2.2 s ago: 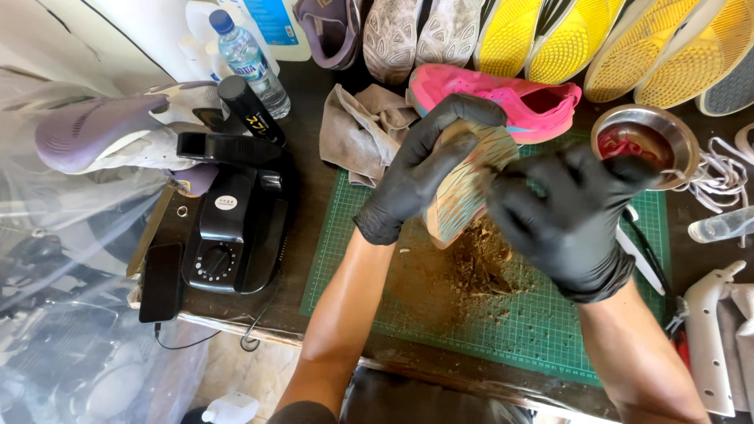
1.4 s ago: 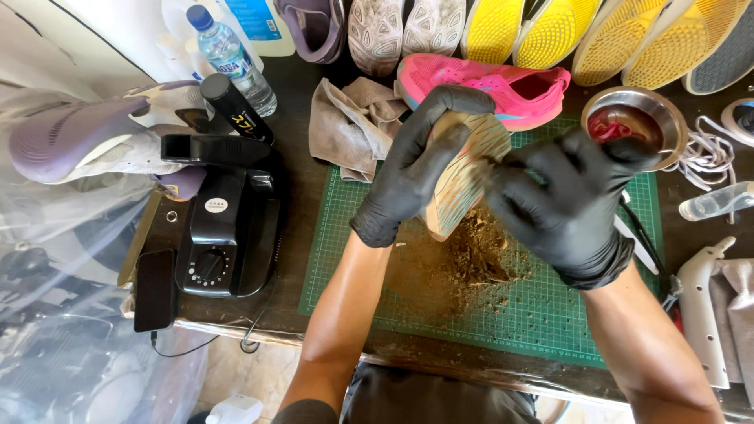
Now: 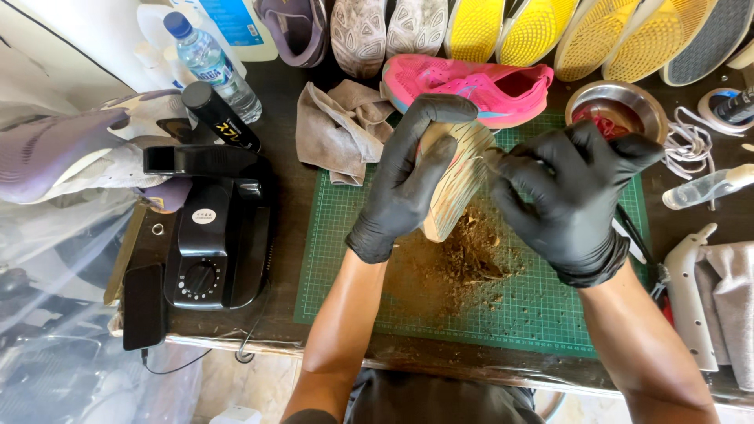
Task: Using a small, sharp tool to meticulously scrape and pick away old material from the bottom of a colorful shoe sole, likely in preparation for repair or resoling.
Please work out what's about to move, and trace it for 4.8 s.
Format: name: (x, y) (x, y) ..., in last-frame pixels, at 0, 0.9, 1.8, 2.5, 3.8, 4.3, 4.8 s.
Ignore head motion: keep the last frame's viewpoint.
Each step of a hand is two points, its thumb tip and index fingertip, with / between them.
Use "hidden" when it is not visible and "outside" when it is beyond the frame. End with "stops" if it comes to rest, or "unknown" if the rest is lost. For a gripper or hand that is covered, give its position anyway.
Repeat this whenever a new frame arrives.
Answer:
small hooked metal pick: (484, 157) (493, 143) (489, 150) (483, 164) (480, 176) (480, 182) (489, 167)
right hand: (494, 161)/(494, 160) (500, 137)/(509, 150) (494, 154)/(499, 158) (487, 166)/(492, 170) (486, 188)/(496, 192) (479, 187)/(497, 201) (494, 174)/(509, 184)

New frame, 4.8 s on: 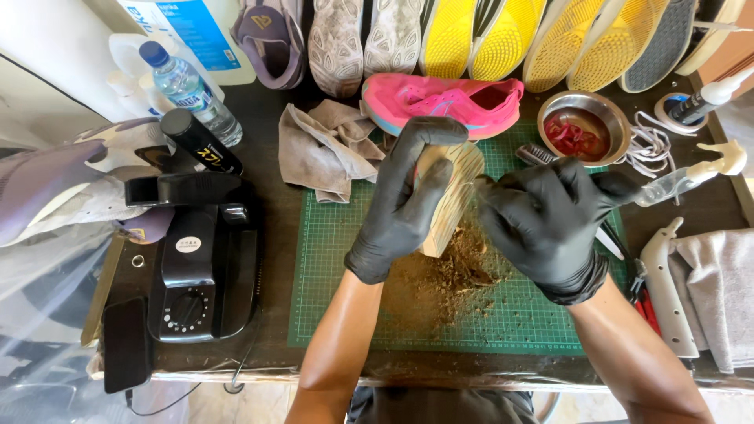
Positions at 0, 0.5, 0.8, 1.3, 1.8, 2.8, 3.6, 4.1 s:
pink sneaker with muddy teal and orange sole: (452, 197) (456, 198) (455, 198) (450, 198) (453, 198) (456, 200) (474, 208) (469, 204)
small hooked metal pick: (475, 183) (475, 187) (476, 191) (477, 176) (482, 172) (466, 197) (484, 196) (479, 195)
left hand: (445, 161)/(460, 139) (452, 164)/(463, 140) (448, 162)/(460, 138) (443, 162)/(456, 140) (442, 159)/(458, 137) (449, 159)/(463, 135) (461, 166)/(476, 140) (459, 162)/(476, 139)
right hand: (480, 188)/(495, 198) (487, 185)/(489, 188) (477, 192)/(489, 204) (487, 172)/(493, 187) (491, 171)/(499, 187) (480, 193)/(478, 204) (497, 195)/(492, 205) (492, 200)/(491, 207)

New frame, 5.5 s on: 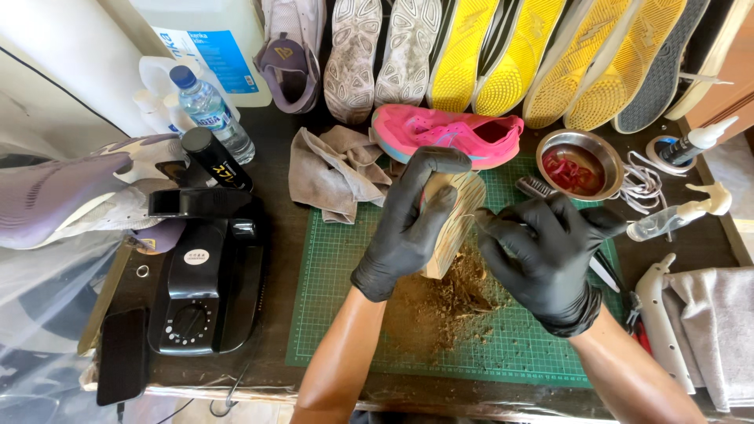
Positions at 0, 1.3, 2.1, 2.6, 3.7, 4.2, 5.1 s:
pink sneaker with muddy teal and orange sole: (454, 221) (474, 225) (471, 219) (461, 223) (454, 215) (468, 217) (480, 219)
small hooked metal pick: (474, 214) (537, 250) (530, 260) (509, 255) (481, 181) (489, 187) (496, 187)
left hand: (449, 183)/(464, 166) (467, 187)/(478, 162) (471, 180)/(481, 157) (456, 165)/(468, 152) (447, 168)/(455, 154) (465, 170)/(473, 160) (477, 169)/(486, 157)
right hand: (491, 219)/(490, 233) (547, 248)/(554, 268) (529, 255)/(541, 274) (527, 255)/(520, 256) (494, 185)/(489, 191) (500, 189)/(502, 203) (507, 186)/(517, 206)

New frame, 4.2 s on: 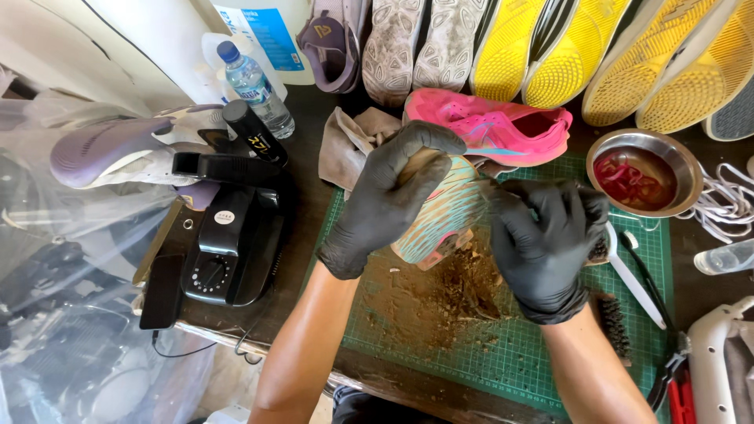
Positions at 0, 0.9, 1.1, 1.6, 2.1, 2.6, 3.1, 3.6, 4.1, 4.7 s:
right hand: (494, 185)/(494, 201) (499, 182)/(508, 206) (496, 183)/(500, 209) (501, 180)/(505, 203) (509, 188)/(494, 192) (517, 194)/(502, 201) (505, 192)/(485, 195) (495, 192)/(499, 211) (506, 189)/(505, 207) (506, 189)/(493, 196)

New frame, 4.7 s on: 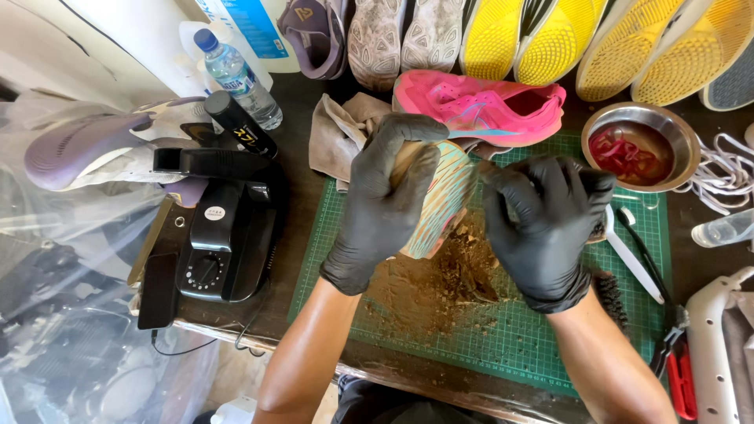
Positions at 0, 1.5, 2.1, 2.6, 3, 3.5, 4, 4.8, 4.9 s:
pink sneaker with muddy teal and orange sole: (441, 197) (443, 196) (440, 199) (444, 200) (447, 198) (446, 199) (442, 200) (391, 216) (388, 222)
left hand: (429, 147)/(440, 133) (433, 145)/(442, 130) (427, 148)/(436, 133) (432, 150)/(442, 135) (437, 149)/(448, 136) (432, 149)/(443, 135) (432, 153)/(438, 137) (397, 187)/(384, 162) (407, 205)/(388, 168)
right hand: (496, 168)/(482, 177) (496, 180)/(487, 190) (493, 170)/(486, 184) (495, 168)/(484, 176) (506, 167)/(496, 176) (503, 165)/(495, 175) (503, 162)/(491, 174) (508, 177)/(502, 170) (508, 177)/(500, 170)

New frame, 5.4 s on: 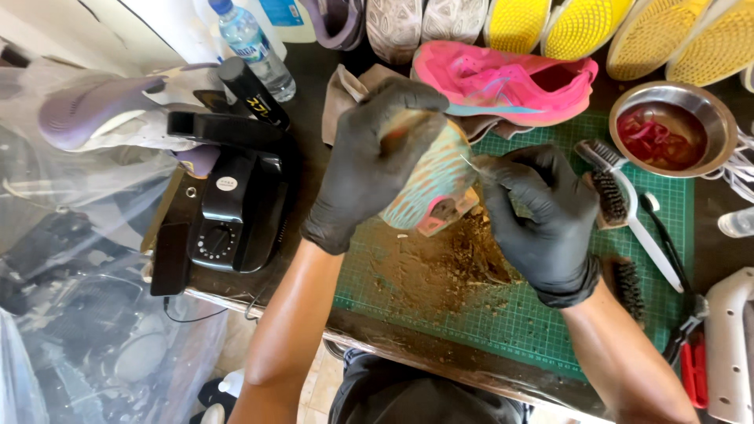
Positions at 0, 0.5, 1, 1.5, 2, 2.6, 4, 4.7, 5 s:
pink sneaker with muddy teal and orange sole: (432, 174) (443, 174) (444, 173) (450, 173) (449, 173) (445, 175) stops
left hand: (440, 117)/(443, 108) (459, 114)/(460, 105) (461, 118)/(463, 109) (465, 118)/(468, 107) (468, 118)/(470, 108) (462, 121)/(462, 112) (456, 128)/(455, 117) stops
right hand: (486, 170)/(482, 160) (496, 169)/(489, 168) (491, 176)/(491, 178) (491, 171)/(485, 172) (499, 175)/(482, 170) (492, 168)/(486, 169) (477, 177)/(478, 180) stops

